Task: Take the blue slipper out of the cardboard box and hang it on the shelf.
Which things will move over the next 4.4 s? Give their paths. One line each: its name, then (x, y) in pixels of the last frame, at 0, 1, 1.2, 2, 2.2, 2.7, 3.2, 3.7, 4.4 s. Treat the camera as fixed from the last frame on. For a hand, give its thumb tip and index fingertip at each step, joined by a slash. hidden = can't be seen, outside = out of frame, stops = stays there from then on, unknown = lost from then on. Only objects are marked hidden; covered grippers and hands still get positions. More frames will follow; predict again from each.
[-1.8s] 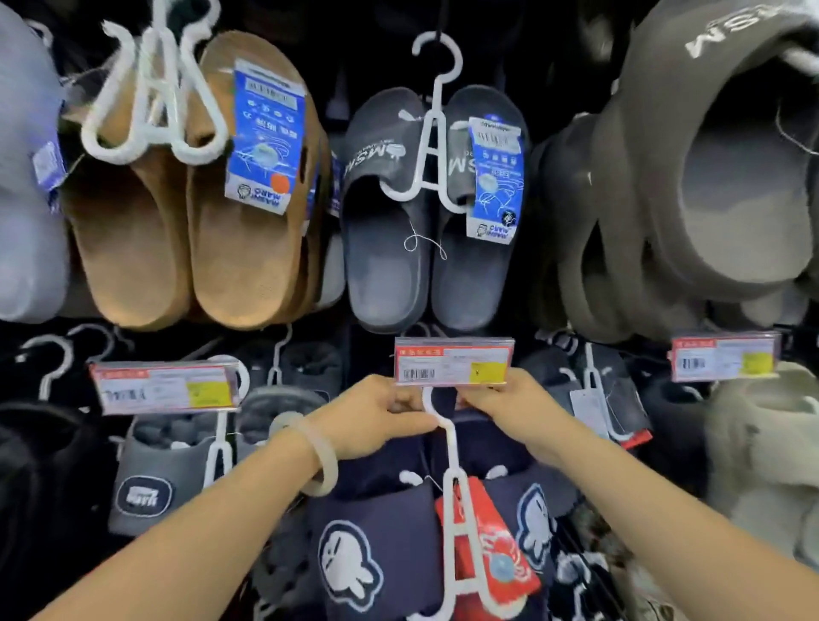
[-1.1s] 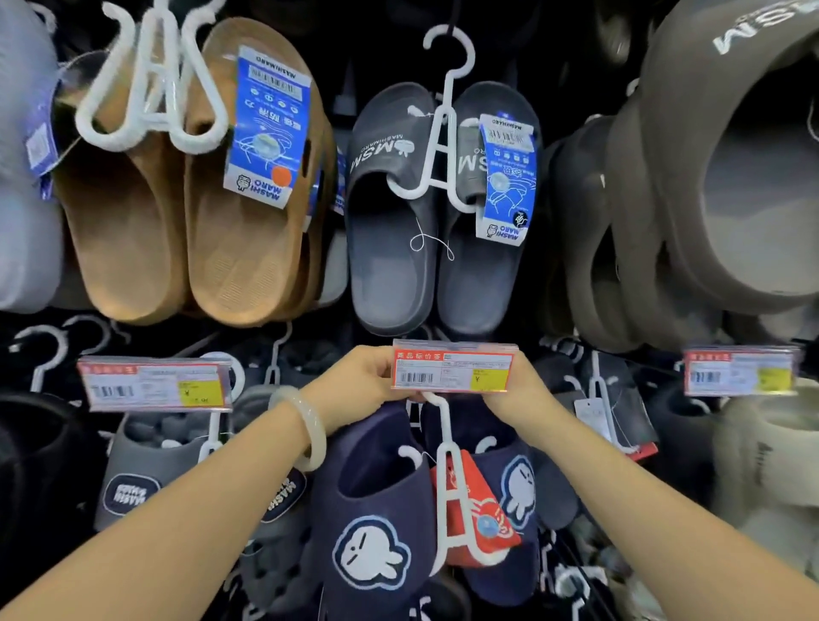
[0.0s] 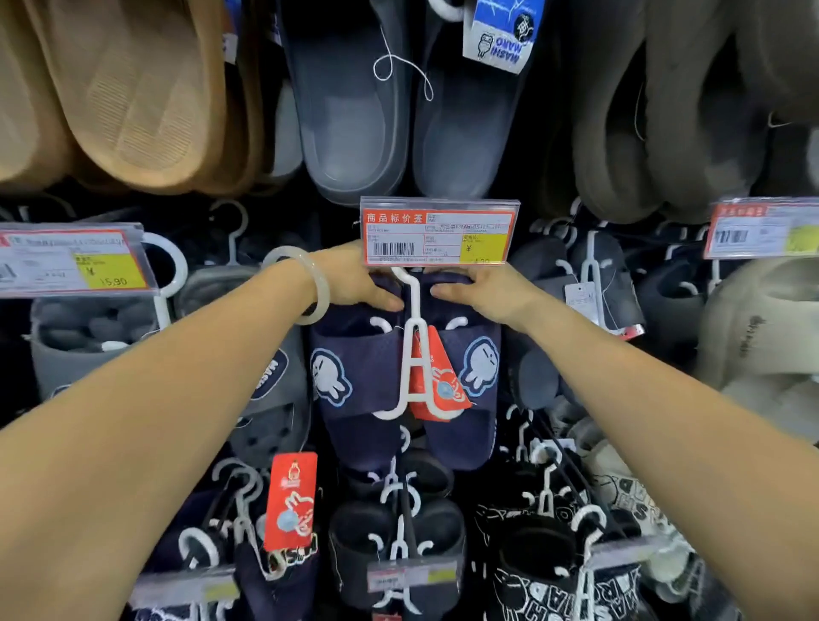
navy slippers on a white hanger with red tag: (407, 374) (413, 360) (413, 360) (403, 344) (398, 348) (401, 349) (394, 377) (394, 377) hidden
left hand: (403, 304)/(423, 270) (373, 311)/(339, 254) (389, 396)/(344, 321) (397, 375)/(329, 352) (392, 378)/(328, 356) (386, 391)/(345, 394) (479, 461)/(408, 421) outside outside
right hand: (436, 291)/(420, 265) (472, 336)/(499, 296) (447, 372)/(486, 296) (444, 369)/(450, 314) (437, 367)/(445, 312) (440, 380)/(464, 314) (492, 444)/(511, 386) outside outside

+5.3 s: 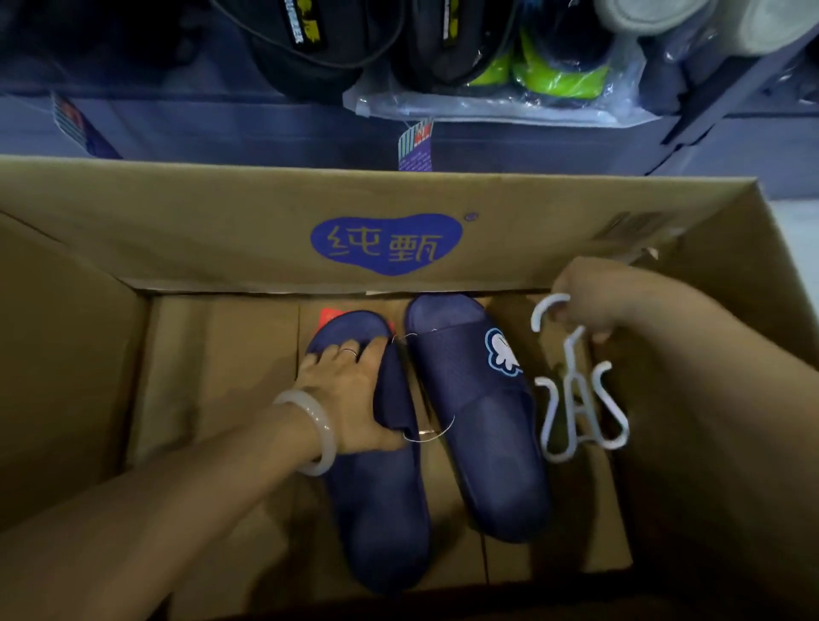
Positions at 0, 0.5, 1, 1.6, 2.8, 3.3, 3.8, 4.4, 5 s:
pair of navy slippers with rabbit logos: (425, 423) (427, 432) (432, 437) (426, 432) (434, 447) (474, 472) hidden hidden hidden
white plastic slipper hanger: (576, 391) (419, 468) (433, 453) (425, 407) (433, 391) (486, 452) hidden hidden hidden
left hand: (410, 429)/(387, 324) (363, 369)/(371, 344) (401, 355)/(406, 349) (379, 302)/(371, 315) (416, 357)/(408, 340) (478, 431)/(470, 422) unknown
right hand: (559, 311)/(562, 317) (422, 389)/(417, 378) (396, 345)/(410, 342) (418, 332)/(426, 334) (417, 286)/(412, 299) (478, 332)/(499, 345) unknown

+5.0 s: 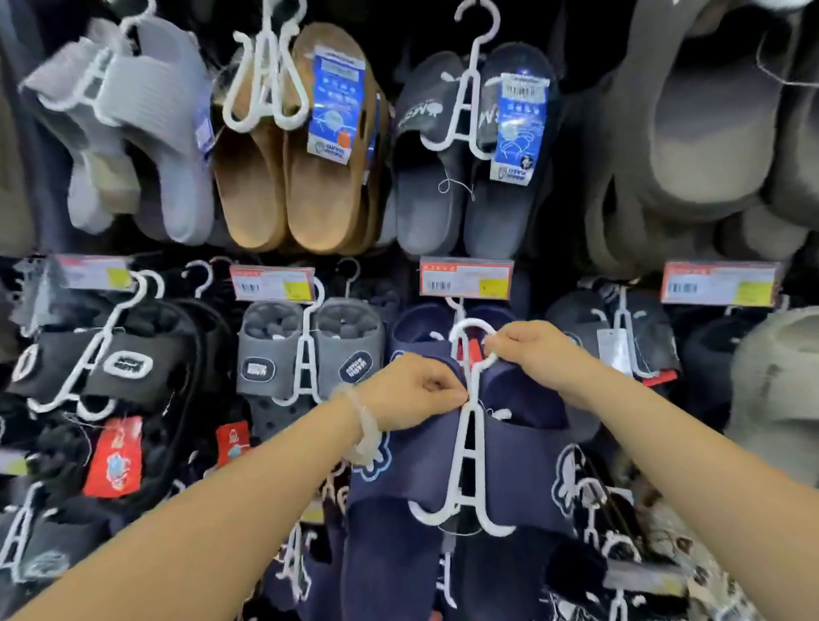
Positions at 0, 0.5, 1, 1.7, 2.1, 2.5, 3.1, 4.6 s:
pair of navy slippers with rabbit logos: (463, 480) (453, 387) (455, 388) (457, 381) (453, 384) (448, 377) (445, 379) (453, 394)
white plastic slipper hanger: (470, 435) (460, 366) (457, 365) (461, 365) (454, 365) (451, 364) (445, 363) (465, 376)
left hand: (467, 392)/(465, 401) (466, 325)/(455, 333) (459, 330)/(447, 344) (452, 388)/(433, 330) (410, 427)/(394, 381) (298, 371)/(315, 388) (272, 368)/(303, 378) (266, 400)/(286, 424)
right hand: (481, 337)/(502, 357) (483, 292)/(473, 277) (467, 297)/(462, 288) (470, 356)/(491, 293) (435, 394)/(455, 353) (408, 417)/(428, 415) (468, 383)/(457, 401) (486, 419)/(468, 427)

